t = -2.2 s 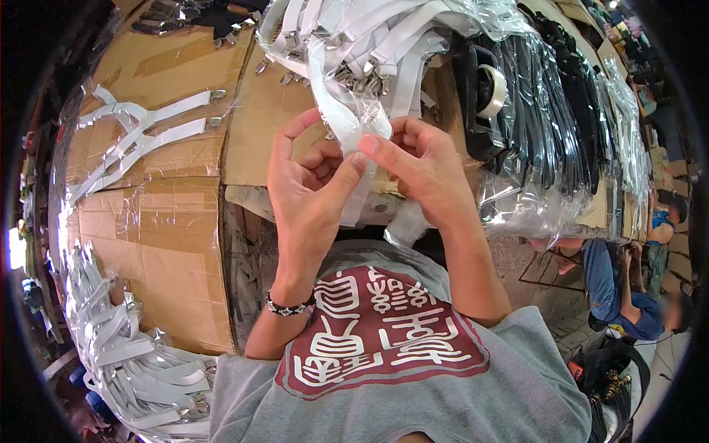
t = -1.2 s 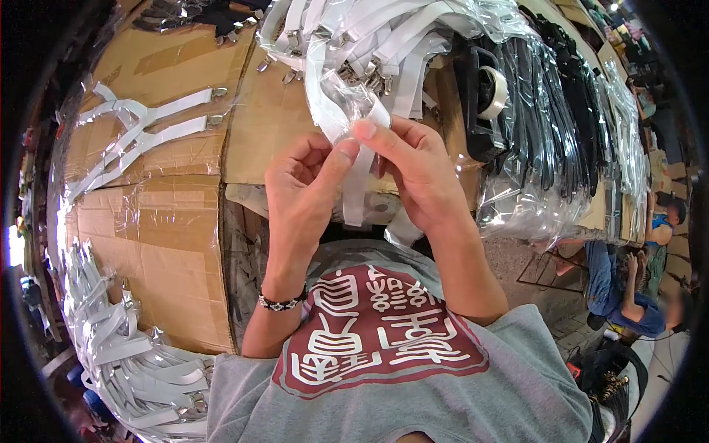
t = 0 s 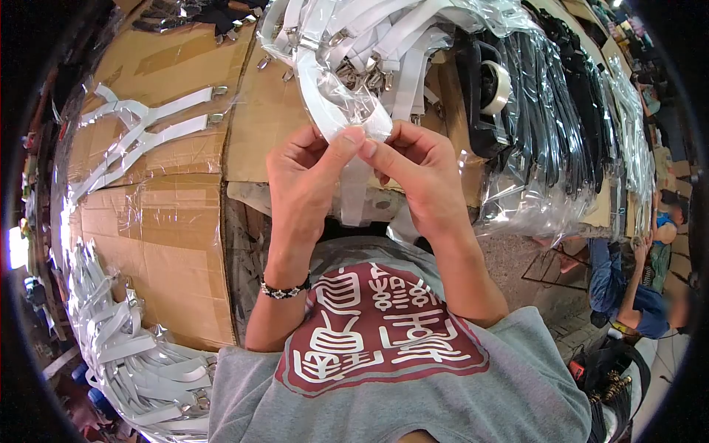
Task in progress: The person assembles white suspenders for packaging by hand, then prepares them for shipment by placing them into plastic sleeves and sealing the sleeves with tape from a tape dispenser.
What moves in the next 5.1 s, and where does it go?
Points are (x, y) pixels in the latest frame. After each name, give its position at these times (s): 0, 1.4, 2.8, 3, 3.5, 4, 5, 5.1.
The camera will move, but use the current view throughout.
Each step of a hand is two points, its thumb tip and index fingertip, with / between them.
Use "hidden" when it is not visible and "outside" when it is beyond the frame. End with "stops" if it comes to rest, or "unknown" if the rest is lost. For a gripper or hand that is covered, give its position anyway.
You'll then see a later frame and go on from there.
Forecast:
white suspenders in plastic sleeves: (350, 126) (351, 129) (441, 67) (433, 67) hidden hidden hidden hidden
left hand: (349, 127)/(355, 132) (347, 145)/(350, 161) (447, 89)/(462, 107) (397, 116)/(420, 115) unknown
right hand: (364, 147)/(364, 149) (367, 152)/(366, 152) (458, 170)/(507, 128) (565, 131)/(571, 101) unknown

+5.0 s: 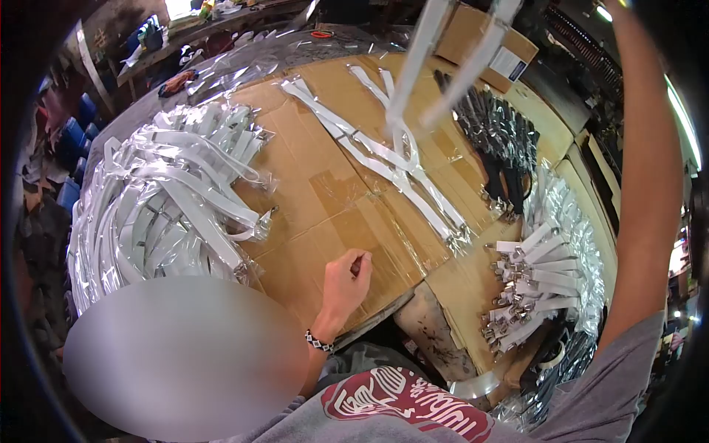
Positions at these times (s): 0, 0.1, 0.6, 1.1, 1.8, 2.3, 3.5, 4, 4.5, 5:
white suspenders in plastic sleeves: hidden (395, 34) (410, 166) (405, 158) (407, 159) (396, 168) (407, 162) stops

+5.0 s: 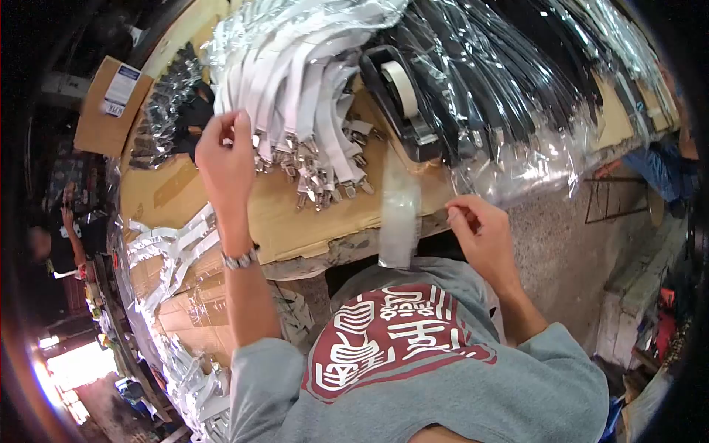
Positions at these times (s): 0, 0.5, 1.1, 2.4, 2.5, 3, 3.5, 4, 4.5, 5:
clear plastic sleeve: hidden hidden hidden (397, 225) (397, 225) (405, 227) (411, 227) (360, 280) (351, 263) (329, 265)
left hand: (245, 116)/(245, 115) (391, 217)/(387, 200) (382, 229)/(367, 228) (384, 210)/(381, 208) (383, 210)/(381, 204) (367, 213)/(363, 205) (395, 210)/(393, 196) (394, 210)/(391, 200) (306, 235)/(337, 227) (306, 245)/(312, 237)
right hand: (453, 215)/(453, 207) (445, 216)/(453, 195) (483, 199)/(489, 187) (401, 221)/(406, 237) (408, 216)/(407, 233) (431, 212)/(429, 224) (431, 212)/(429, 228) (375, 320)/(376, 327) (363, 299)/(371, 298) (336, 280)/(333, 249)

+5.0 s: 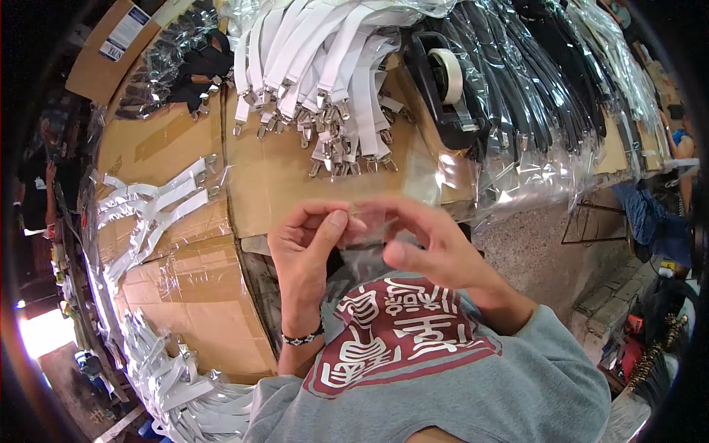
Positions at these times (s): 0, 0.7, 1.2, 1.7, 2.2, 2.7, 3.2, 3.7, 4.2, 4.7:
clear plastic sleeve: (364, 238) (344, 223) (353, 217) (358, 200) (384, 198) (359, 204) (367, 204) (378, 194) (381, 130) (391, 135)
white suspenders with metal clips: hidden hidden hidden hidden (263, 49) (342, 27) (358, 44) (366, 50) (370, 30) (385, 39)
left hand: (337, 212)/(343, 204) (334, 207)/(338, 215) (345, 200)/(345, 208) (314, 153)/(326, 163) (265, 56)/(257, 67) (313, 97)/(311, 98) (354, 140)/(351, 136) (355, 127)/(370, 137) (351, 48)/(361, 68) (358, 16)/(361, 18)
right hand: (380, 254)/(370, 220) (346, 213)/(355, 216) (358, 212)/(362, 210) (371, 201)/(371, 203) (394, 198)/(391, 202) (370, 211)/(368, 210) (367, 209)/(368, 206) (380, 174)/(371, 175) (383, 96)/(379, 108) (394, 105)/(386, 113)

